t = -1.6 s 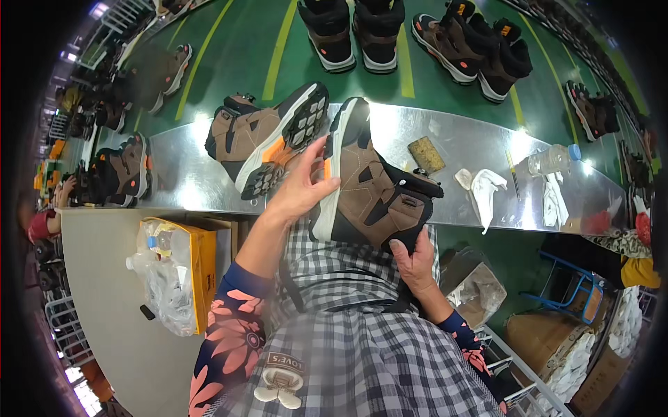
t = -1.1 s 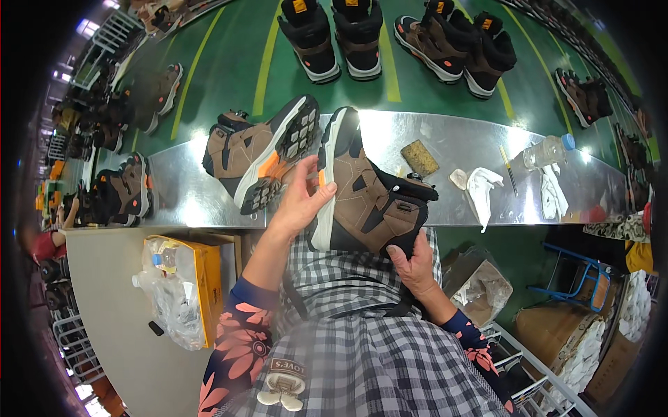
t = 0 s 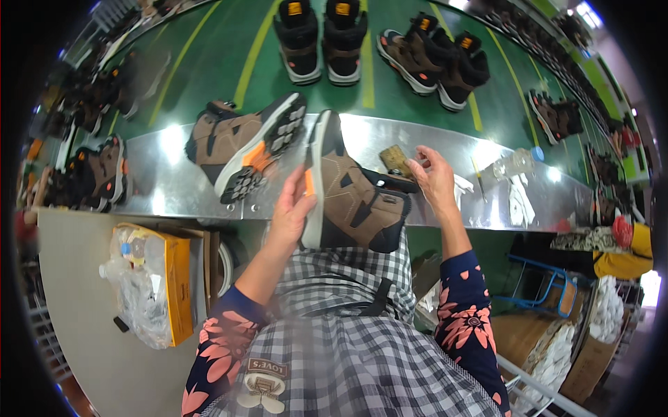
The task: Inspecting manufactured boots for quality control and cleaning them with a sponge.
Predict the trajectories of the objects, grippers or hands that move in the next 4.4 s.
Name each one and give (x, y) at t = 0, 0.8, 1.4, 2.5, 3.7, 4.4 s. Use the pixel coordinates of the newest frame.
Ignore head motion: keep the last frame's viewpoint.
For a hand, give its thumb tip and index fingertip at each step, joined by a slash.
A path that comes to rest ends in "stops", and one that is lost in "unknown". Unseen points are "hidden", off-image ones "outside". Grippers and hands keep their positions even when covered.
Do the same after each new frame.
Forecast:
brown hiking boot: (348, 195) (355, 190) (361, 190) (364, 190) (350, 185) (350, 150)
brown hiking boot: (242, 144) (242, 144) (242, 144) (242, 144) (253, 162) (204, 165)
olive-brown sponge: (397, 162) (339, 165) (344, 163) (416, 151) (416, 145) (416, 145)
left hand: (315, 197)/(303, 166) (330, 196)/(316, 170) (334, 196)/(318, 171) (214, 201)/(196, 183) (251, 189)/(249, 175) (213, 203)/(184, 179)
right hand: (410, 159)/(420, 150) (340, 173)/(353, 142) (345, 171)/(355, 142) (424, 149)/(430, 130) (376, 225)/(358, 216) (360, 197)/(384, 165)

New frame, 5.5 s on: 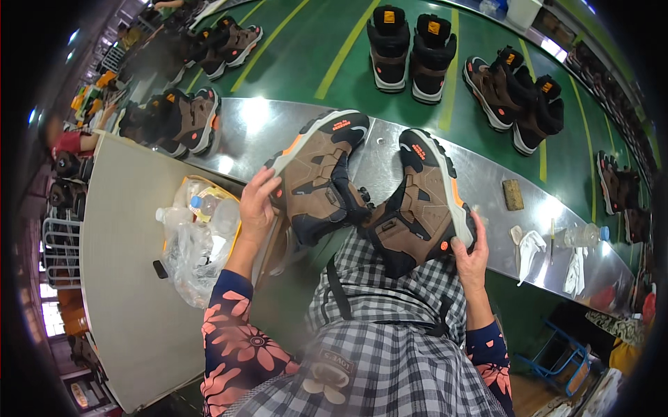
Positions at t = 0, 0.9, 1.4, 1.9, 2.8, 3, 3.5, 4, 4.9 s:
brown hiking boot: (426, 203) (442, 179) (436, 184) (423, 186) (307, 174) (306, 181) (324, 190) (362, 168) (310, 112)
brown hiking boot: (318, 177) (372, 156) (380, 163) (358, 158) (347, 218) (351, 221) (367, 228) (373, 233) (319, 180)
olive-brown sponge: (512, 194) (512, 194) (512, 189) (479, 197) (480, 200) (466, 201) (456, 190) (464, 188) (465, 190)
left hand: (263, 194)/(274, 177) (365, 166)/(371, 165) (350, 133)/(343, 101) (389, 158)/(402, 120) (307, 230)/(326, 220) (308, 231)/(327, 221) (305, 233)/(326, 223) (326, 202)/(342, 192) (272, 139)/(273, 130)
right hand: (450, 239)/(469, 212) (448, 220)/(431, 216) (507, 196)/(514, 194) (478, 200)/(486, 193) (479, 203)/(486, 195) (463, 206)/(467, 191) (456, 194)/(464, 177) (463, 190)/(473, 176) (465, 193)/(473, 178)

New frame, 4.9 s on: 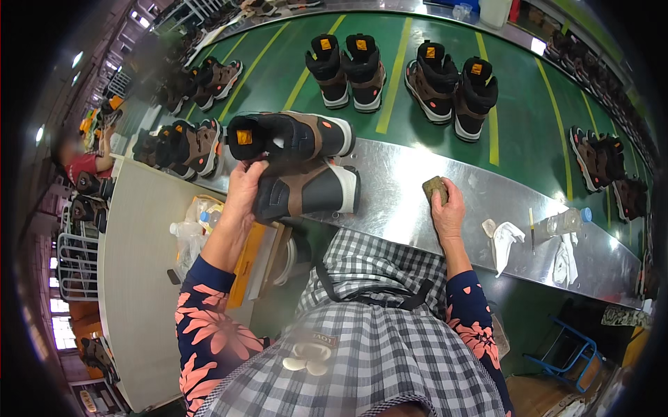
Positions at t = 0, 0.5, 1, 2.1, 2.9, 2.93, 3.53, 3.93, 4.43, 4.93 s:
brown hiking boot: (292, 138) (322, 139) (326, 133) (326, 133) (326, 133) (326, 133) (326, 133) (326, 133) (311, 109) (301, 86)
brown hiking boot: (308, 192) (281, 177) (283, 181) (283, 181) (278, 199) (277, 200) (275, 177) (286, 161) (285, 149) (276, 123)
brown hiking boot: (431, 81) (431, 81) (423, 74) (513, 105) stops
brown hiking boot: (474, 98) (474, 98) (466, 88) (543, 131) stops
left hand: (264, 161)/(265, 153) (288, 141)/(283, 129) (318, 77)/(316, 56) (344, 131)/(345, 105) (241, 157)/(236, 146) (237, 161)/(233, 150) (255, 159)/(244, 142) (305, 172)/(306, 138) (290, 102)/(289, 103) (273, 83)/(268, 80)
right hand: (436, 192)/(443, 179) (440, 189)/(448, 174) (435, 97)/(443, 78) (496, 157)/(497, 146) (323, 244)/(336, 184) (318, 248)/(330, 184) (333, 229)/(339, 190) (424, 206)/(429, 191) (432, 203)/(437, 186) (432, 206)/(438, 190)

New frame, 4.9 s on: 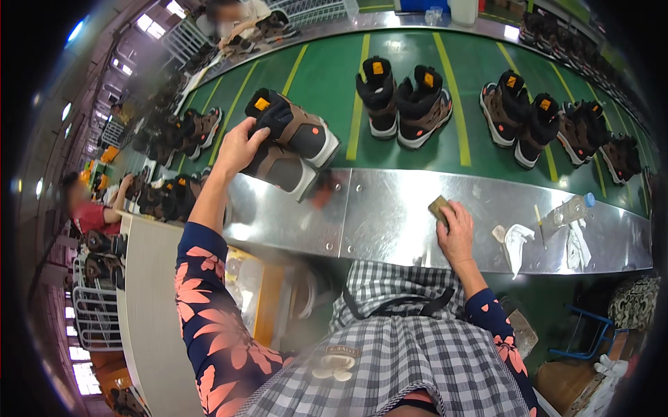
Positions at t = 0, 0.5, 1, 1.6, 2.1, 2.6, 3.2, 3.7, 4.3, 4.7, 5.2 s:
brown hiking boot: (294, 127) (323, 119) (300, 115) stops
brown hiking boot: (277, 169) (275, 121) (266, 128) stops
olive-brown sponge: (440, 210) (441, 212) (440, 212) (484, 213) stops
brown hiking boot: (378, 97) (378, 97) (375, 106) (384, 195) (364, 209) (376, 226) (379, 225) (380, 223) (372, 239) (375, 238) (378, 236)
brown hiking boot: (422, 107) (422, 107) (420, 114) (432, 220) (459, 235) (463, 237) (462, 236) (463, 236) (460, 256) (460, 255) (462, 250)
left hand: (267, 130)/(261, 127) (326, 89)/(325, 78) (388, 106)/(390, 85) (383, 219)/(359, 170) (316, 232)/(329, 220) (340, 238)/(355, 234) (348, 237)/(354, 233) (350, 240)/(356, 233) (337, 255)/(340, 250) (338, 245)/(340, 243) (344, 239)/(349, 241)
right hand: (442, 224)/(444, 208) (439, 229)/(443, 213) (433, 226)/(440, 208) (472, 222)/(483, 203) (483, 265)/(479, 253) (491, 252)/(479, 242) (488, 252)/(478, 244) (487, 253)/(478, 244) (483, 262)/(480, 253) (482, 259)/(479, 250) (482, 270)/(485, 254)

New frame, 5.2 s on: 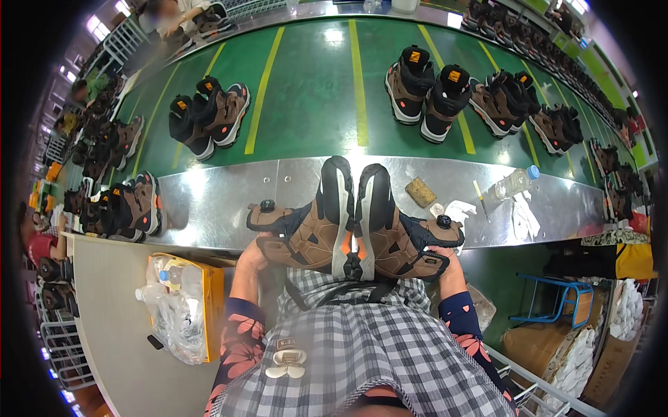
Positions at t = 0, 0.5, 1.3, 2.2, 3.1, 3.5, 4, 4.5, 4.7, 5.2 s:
brown hiking boot: (311, 226) (295, 216) (251, 204) (250, 211) (257, 210) (269, 213) (308, 186) (293, 167) (290, 169) (273, 192)
brown hiking boot: (400, 231) (399, 225) (349, 191) (345, 197) (348, 198) (348, 197) (363, 183) (347, 165) (344, 166) (325, 185)
left hand: (276, 233)/(282, 235) (250, 231)/(257, 225) (275, 257)/(280, 233) (279, 258)/(281, 237) (239, 191)/(233, 184) (243, 188)/(245, 193) (286, 200)/(306, 196) (279, 188)/(298, 185) (276, 192)/(294, 188) (233, 185)/(225, 175)
right hand: (424, 249)/(425, 234) (427, 242)/(425, 221) (356, 243)/(350, 231) (390, 186)/(393, 168) (377, 180)/(385, 165) (377, 173)/(385, 172) (381, 204)/(364, 205) (373, 191)/(356, 190) (370, 194)/(353, 193) (363, 211)/(364, 201)

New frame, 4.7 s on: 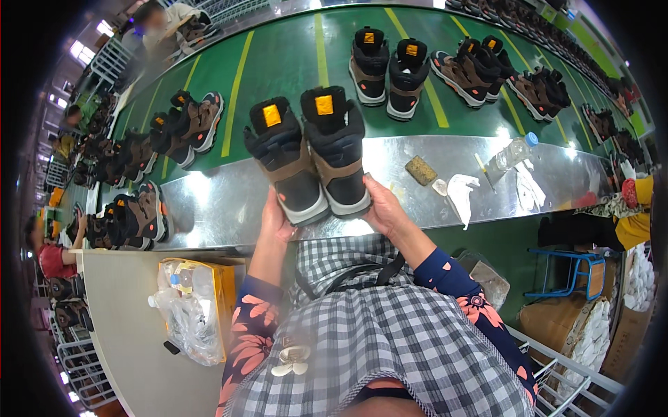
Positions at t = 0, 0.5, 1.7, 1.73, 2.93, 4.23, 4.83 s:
olive-brown sponge: (421, 170) (421, 170) (391, 185) (391, 185) (309, 236) (392, 173) (409, 181)
brown hiking boot: (285, 161) (266, 186) (317, 243) (317, 246) (316, 275) (221, 107) (221, 107)
brown hiking boot: (337, 151) (321, 172) (259, 211) (257, 216) (272, 234) (251, 77) (251, 77)
brown hiking boot: (368, 67) (368, 67) (368, 67) (368, 67) (368, 67) (368, 67) (351, 62)
left hand: (274, 184)/(292, 179) (230, 182)/(222, 173) (260, 265)/(259, 251) (262, 271)/(262, 258) (289, 295)/(288, 283) (329, 66)/(321, 44) (311, 89)/(316, 80)
right hand: (366, 176)/(350, 178) (361, 194)/(362, 185) (389, 190)/(394, 175) (389, 190)/(394, 175) (320, 237)/(310, 215) (382, 186)/(385, 171) (396, 185)/(397, 172)

